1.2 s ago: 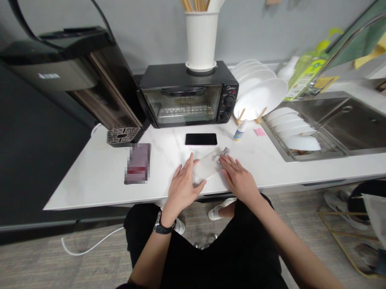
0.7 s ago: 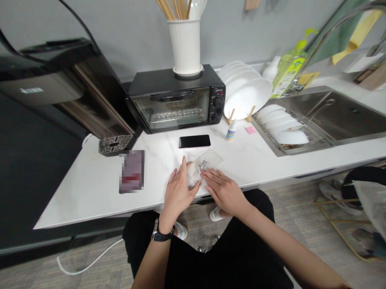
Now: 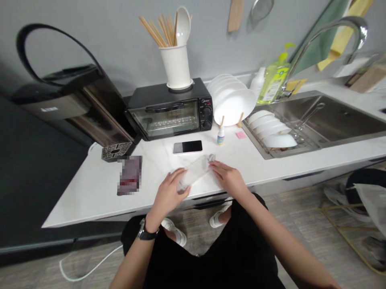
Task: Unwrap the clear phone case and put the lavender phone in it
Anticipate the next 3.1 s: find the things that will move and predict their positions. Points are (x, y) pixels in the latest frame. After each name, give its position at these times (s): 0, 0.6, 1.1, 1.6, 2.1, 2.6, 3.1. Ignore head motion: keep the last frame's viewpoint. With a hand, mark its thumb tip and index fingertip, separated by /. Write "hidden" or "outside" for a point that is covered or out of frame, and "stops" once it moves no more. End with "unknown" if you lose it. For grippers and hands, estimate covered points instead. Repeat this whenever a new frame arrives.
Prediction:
lavender phone: (188, 147) (188, 147) (191, 146) (188, 171) (188, 174) (188, 171) (183, 174)
crumpled gray wipe: (211, 159) (222, 161) (219, 162) (218, 163) (215, 161) (165, 181) (188, 161)
left hand: (188, 186)/(190, 170) (181, 159)/(178, 150) (185, 152)/(183, 148) (183, 171)/(186, 164) (185, 188)/(173, 165) (174, 187)/(164, 168) (177, 185)/(163, 167)
right hand: (216, 174)/(210, 166) (230, 164)/(227, 160) (227, 164)/(224, 161) (226, 165)/(223, 162) (221, 164)/(217, 159) (174, 185)/(167, 178) (192, 173)/(190, 162)

